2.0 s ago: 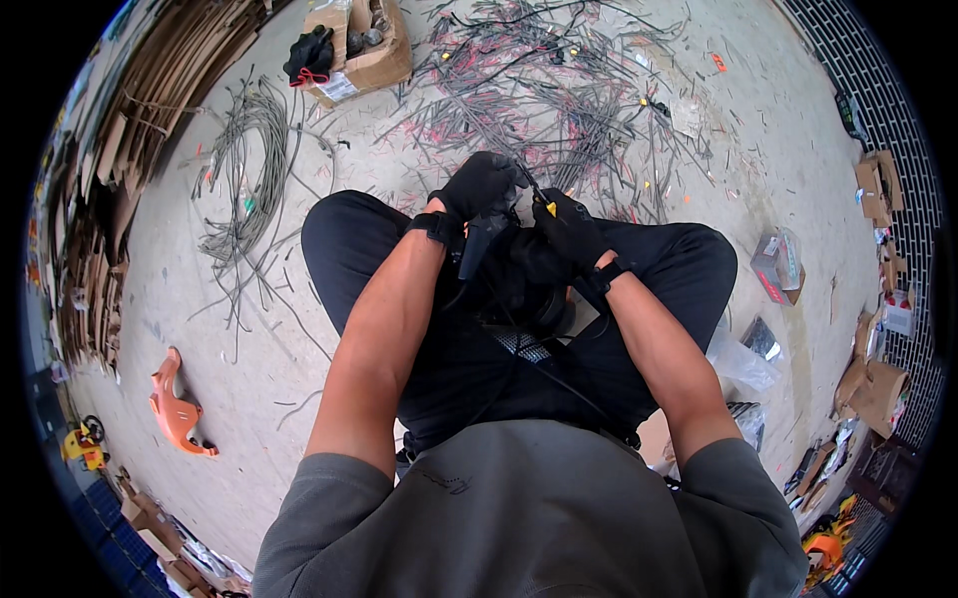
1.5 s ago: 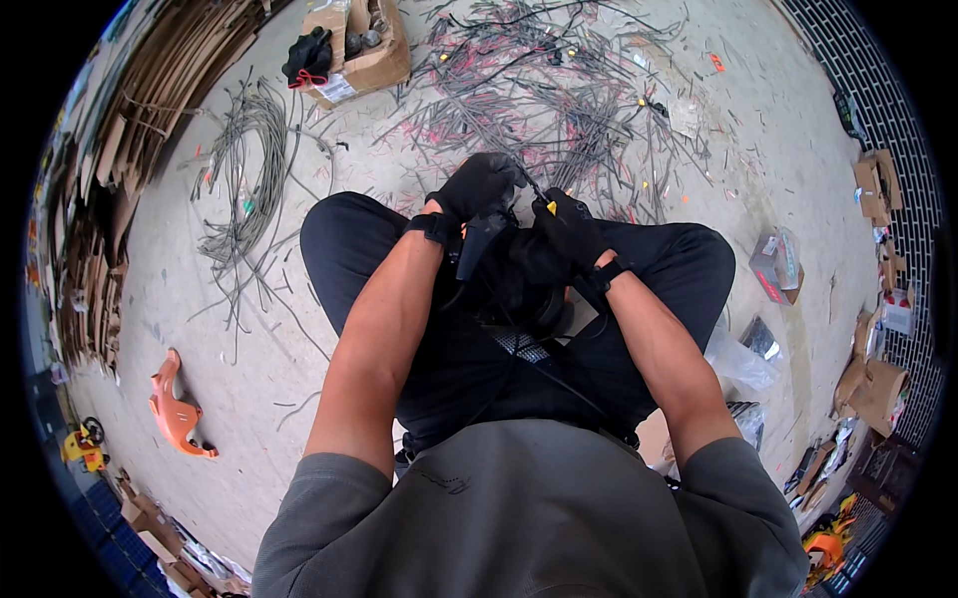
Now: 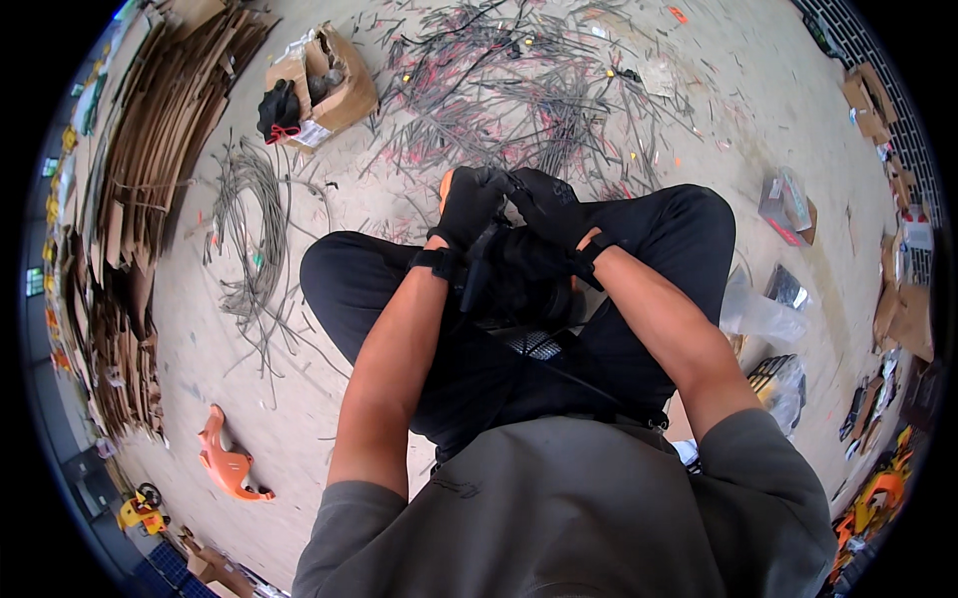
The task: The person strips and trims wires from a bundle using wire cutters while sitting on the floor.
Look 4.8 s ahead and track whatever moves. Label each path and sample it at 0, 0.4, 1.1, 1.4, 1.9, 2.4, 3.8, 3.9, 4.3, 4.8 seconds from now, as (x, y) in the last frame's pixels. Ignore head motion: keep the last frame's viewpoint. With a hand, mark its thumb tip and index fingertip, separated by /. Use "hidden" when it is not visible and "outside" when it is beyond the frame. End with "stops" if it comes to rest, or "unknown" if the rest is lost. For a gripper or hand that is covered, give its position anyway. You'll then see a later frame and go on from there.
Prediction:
left hand: (504, 182)/(503, 194) (501, 181)/(499, 191) (495, 186)/(491, 188) (499, 195)/(501, 196) (496, 200)/(499, 208) (501, 226)/(496, 218) (500, 223)/(504, 215) (503, 227)/(504, 215) (507, 230)/(507, 212) (509, 226)/(506, 206)
right hand: (511, 190)/(515, 184) (515, 200)/(511, 181) (511, 196)/(518, 196) (509, 197)/(518, 200) (507, 198)/(517, 197) (505, 201)/(513, 197) (523, 215)/(516, 197) (522, 212)/(512, 196) (517, 208)/(513, 191) (512, 207)/(511, 191)

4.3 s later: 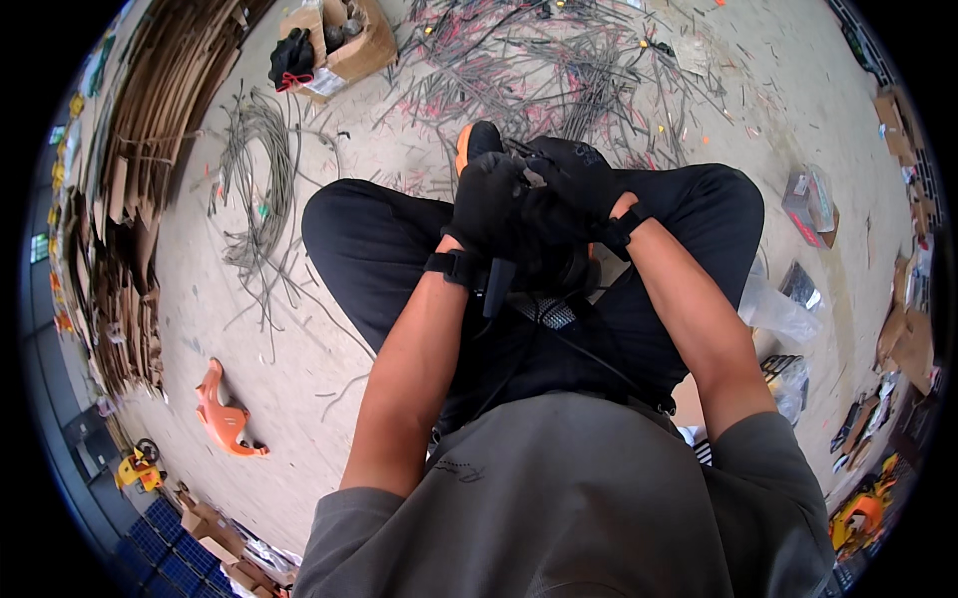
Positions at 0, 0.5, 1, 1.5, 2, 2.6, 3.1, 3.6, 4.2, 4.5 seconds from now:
left hand: (527, 189)/(528, 170) (529, 184)/(527, 163) (524, 180)/(529, 162) (525, 168)/(529, 172) (526, 187)/(532, 171) (518, 180)/(529, 169) (514, 182)/(530, 168) (523, 185)/(521, 181) (520, 178)/(513, 182) (516, 187)/(511, 186)

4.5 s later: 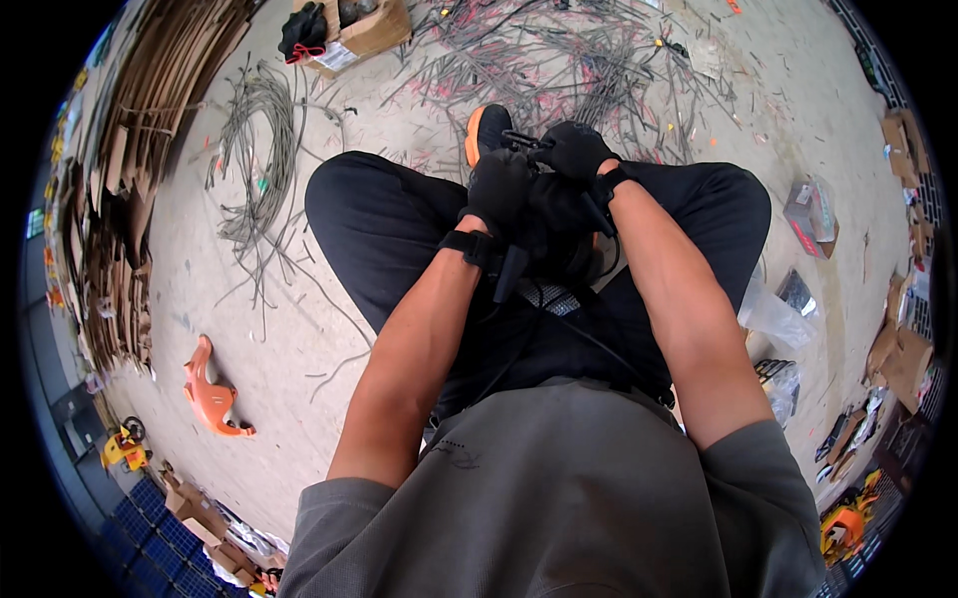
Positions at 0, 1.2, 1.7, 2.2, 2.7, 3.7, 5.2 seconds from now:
yellow-handled wire stripper: (537, 145) (684, 69) (658, 60) (645, 104) (549, 179) (569, 159) (566, 141)
short thin gray wire: (519, 148) hidden (464, 178) (473, 180) (481, 183) (491, 144) (464, 100)
left hand: (526, 171)/(520, 170) (477, 183)/(480, 202) (437, 125)/(472, 153) (464, 146)/(461, 136) (454, 129)/(458, 137) (462, 125)/(481, 112) (473, 117)/(493, 101)
right hand: (533, 154)/(550, 147) (675, 75)/(685, 83) (646, 56)/(651, 75) (638, 84)/(629, 92) (534, 170)/(549, 162) (563, 140)/(560, 143) (561, 181)/(546, 158)

